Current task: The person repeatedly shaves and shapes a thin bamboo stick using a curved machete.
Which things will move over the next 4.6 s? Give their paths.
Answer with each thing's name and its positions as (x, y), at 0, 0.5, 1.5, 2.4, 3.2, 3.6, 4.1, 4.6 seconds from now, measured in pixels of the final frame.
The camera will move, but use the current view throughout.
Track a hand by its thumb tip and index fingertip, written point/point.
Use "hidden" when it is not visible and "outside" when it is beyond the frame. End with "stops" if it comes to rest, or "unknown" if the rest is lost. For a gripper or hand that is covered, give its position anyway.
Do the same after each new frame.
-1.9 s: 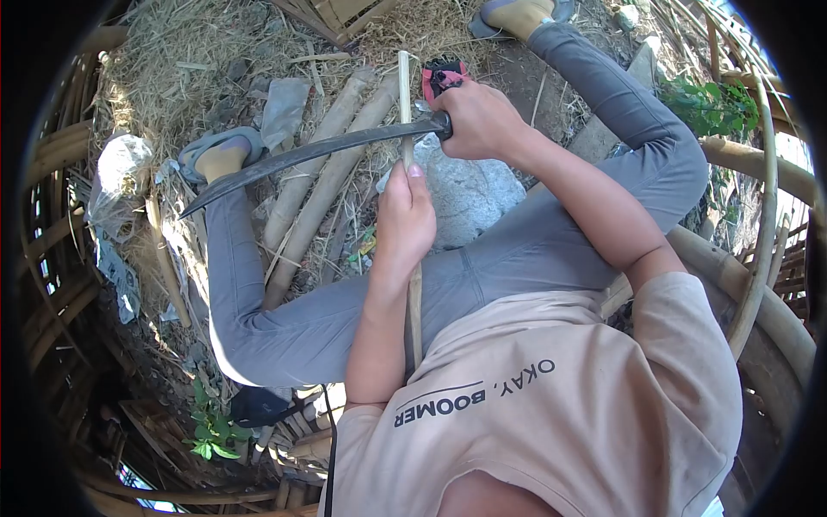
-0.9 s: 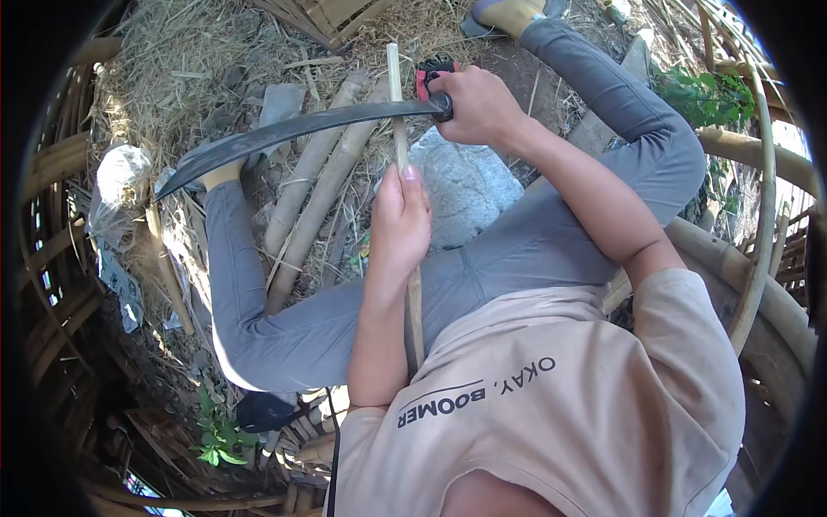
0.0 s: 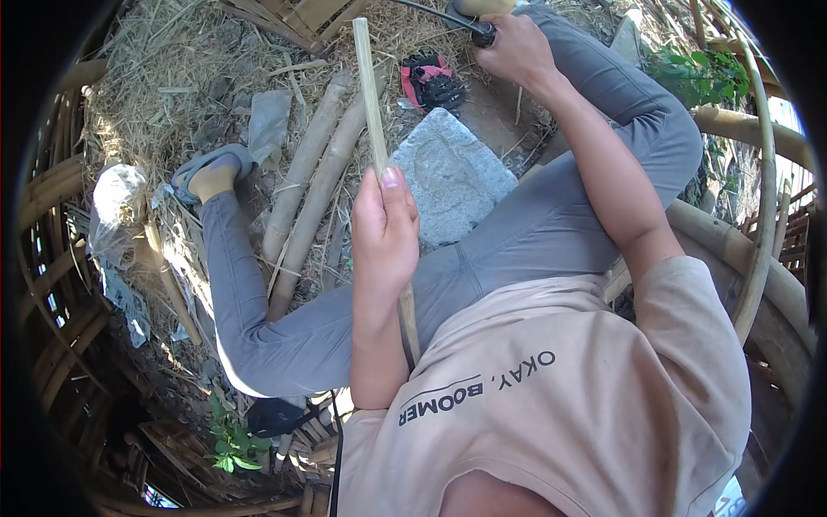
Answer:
curved dark machete: (411, 4) (303, 133) (356, 14) (325, 141) (338, 78) outside (312, 110) (317, 82)
thin bamboo stick: (385, 189) (393, 202) (385, 204) (394, 214) (376, 205) (365, 202) (377, 209) (400, 203)
left hand: (391, 167)/(409, 185) (394, 168)/(408, 182) (387, 172)/(402, 188) (396, 178)/(396, 189) (374, 180)/(386, 200) (373, 193)/(388, 210) (379, 182)/(385, 197) (406, 188)/(408, 204)
right hand: (480, 44)/(479, 21) (430, 122)/(419, 106) (470, 54)/(466, 31) (441, 122)/(431, 105) (454, 72)/(458, 52) (487, 23)/(492, 7) (438, 99)/(428, 82) (451, 78)/(450, 60)

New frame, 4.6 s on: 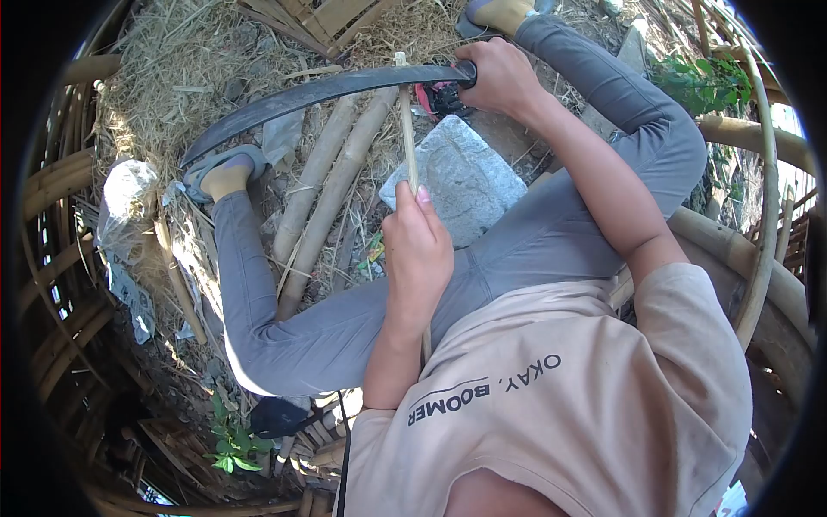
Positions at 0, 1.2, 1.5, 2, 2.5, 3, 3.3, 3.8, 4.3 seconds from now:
curved dark machete: (336, 85) (324, 93) (322, 124) (328, 159) (339, 96) (350, 79) outside (325, 133) (330, 178)
thin bamboo stick: (416, 204) (395, 210) (395, 213) (408, 204) (419, 201) (414, 201) (422, 201) (413, 206) (408, 213)
left hand: (422, 189)/(423, 205) (388, 181)/(407, 182) (386, 181)/(403, 183) (397, 177)/(415, 183) (416, 179)/(431, 190) (407, 175)/(424, 189) (416, 180)/(431, 199) (407, 177)/(422, 187) (404, 187)/(418, 196)
right hand: (465, 86)/(464, 68) (454, 98)/(456, 89) (450, 118)/(448, 109) (456, 136)/(445, 121) (467, 97)/(463, 82) (466, 70)/(466, 53) (533, 11)/(538, 5) (440, 117)/(443, 107) (445, 147)/(441, 137)

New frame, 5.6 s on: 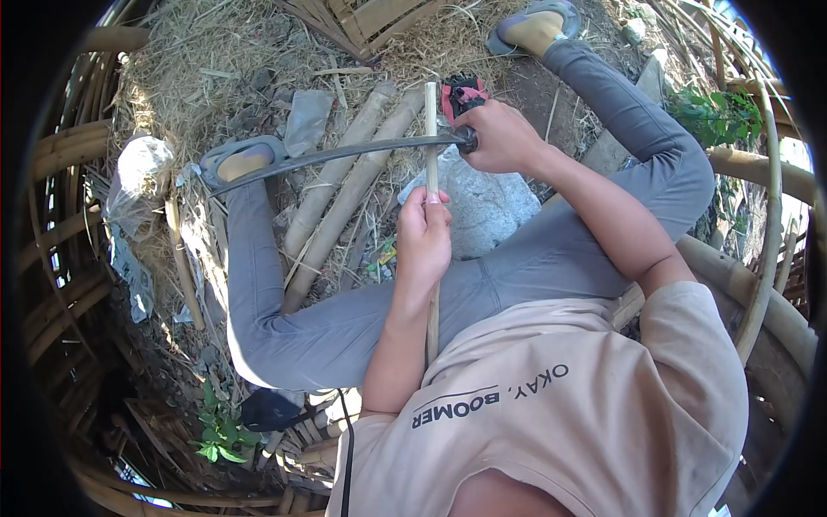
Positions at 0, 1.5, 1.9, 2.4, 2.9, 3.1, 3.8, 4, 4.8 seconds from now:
curved dark machete: (349, 151) (358, 117) (361, 132) (364, 137) (359, 137) (369, 146) (350, 144) (360, 134) (385, 92)
left hand: (435, 192)/(447, 200) (415, 184)/(438, 180) (423, 184)/(441, 187) (421, 185)/(439, 191) (423, 184)/(438, 190) (428, 184)/(443, 193) (423, 187)/(445, 201) (429, 186)/(449, 201) (425, 191)/(441, 203)
right hand: (473, 146)/(462, 132) (480, 121)/(473, 110) (481, 128)/(482, 115) (492, 133)/(475, 107) (483, 133)/(486, 122) (492, 133)/(490, 120) (481, 130)/(476, 114) (482, 120)/(480, 103) (502, 83)/(501, 62)

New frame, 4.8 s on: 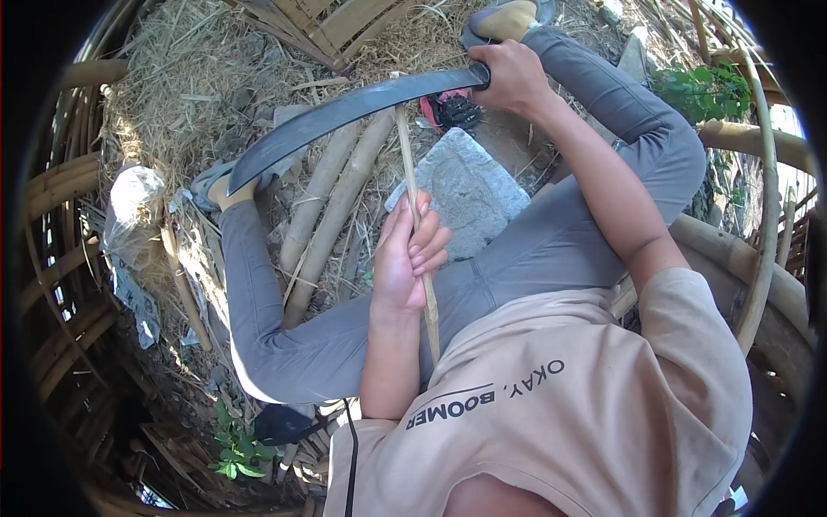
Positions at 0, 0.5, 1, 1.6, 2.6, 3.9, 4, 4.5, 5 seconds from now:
curved dark machete: (359, 102) (333, 76) (340, 168) (351, 168) (345, 179) (383, 63) (360, 44) (328, 152) (335, 168)
thin bamboo stick: (416, 217) (417, 221) (408, 229) (408, 235) (410, 234) (445, 215) (397, 216) (416, 227) (413, 229)
left hand: (404, 200)/(420, 211) (398, 203)/(422, 225) (397, 200)/(423, 208) (402, 200)/(417, 199) (408, 197)/(425, 198) (444, 207)/(461, 206) (388, 196)/(409, 188) (408, 192)/(424, 190) (410, 196)/(421, 193)
right hand: (476, 80)/(473, 58) (470, 87)/(475, 82) (457, 137)/(456, 127) (456, 141)/(456, 129) (467, 148)/(466, 139) (475, 99)/(485, 86) (458, 95)/(469, 85) (438, 151)/(444, 142) (447, 148)/(442, 136)

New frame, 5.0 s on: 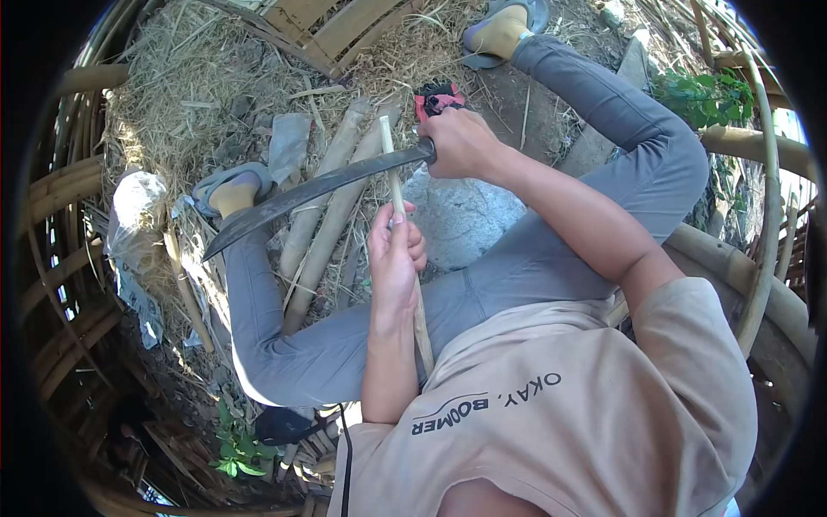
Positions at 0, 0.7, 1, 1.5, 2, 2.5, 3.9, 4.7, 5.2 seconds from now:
curved dark machete: (329, 181) (346, 108) (330, 80) (323, 198) (349, 105) (332, 72) (336, 181) (331, 196) (335, 165)
thin bamboo stick: (404, 243) (403, 240) (405, 238) (403, 243) (428, 237) (376, 249) (396, 252) stops
left hand: (402, 211)/(413, 208) (406, 214)/(419, 209) (403, 212)/(417, 206) (399, 210)/(413, 204) (429, 231)/(436, 221) (366, 221)/(383, 208) (378, 209)/(397, 217) (394, 208)/(409, 218) (392, 209)/(408, 224)
right hand: (441, 160)/(436, 147) (455, 116)/(450, 103) (454, 109)/(449, 97) (437, 174)/(428, 164) (457, 124)/(457, 112) (434, 120)/(441, 112) (437, 169)/(444, 161) (442, 164)/(436, 154) (443, 144)/(440, 131)

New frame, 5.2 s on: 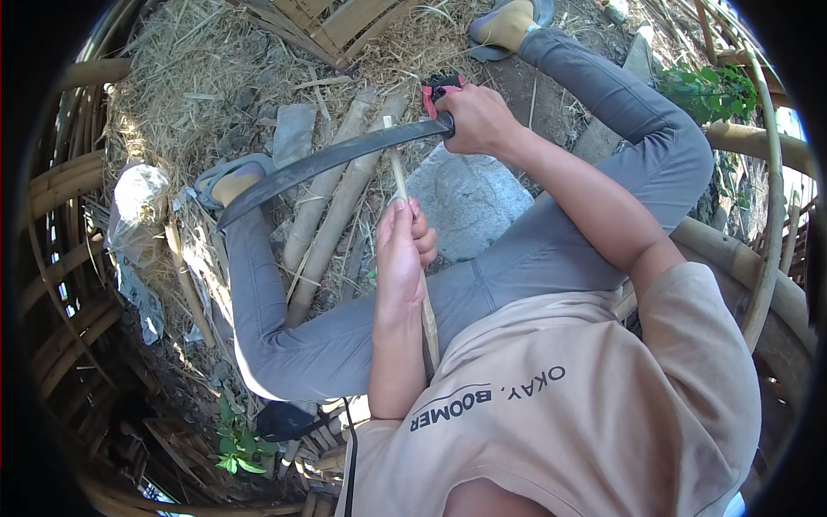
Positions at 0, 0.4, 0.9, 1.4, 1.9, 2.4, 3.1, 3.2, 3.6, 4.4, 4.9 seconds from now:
curved dark machete: (342, 153) (350, 60) (329, 173) (336, 178) (345, 52) (336, 199) (330, 196) (329, 123) (394, 22) (334, 190) (362, 92)
right hand: (452, 132)/(448, 120) (459, 101)/(457, 90) (447, 154)/(438, 143) (448, 141)/(445, 130) (463, 91)/(460, 78) (452, 164)/(444, 155) (448, 148)/(444, 135) (450, 122)/(449, 108) (446, 93)/(452, 85) (458, 162)/(447, 148) (469, 102)/(467, 86)

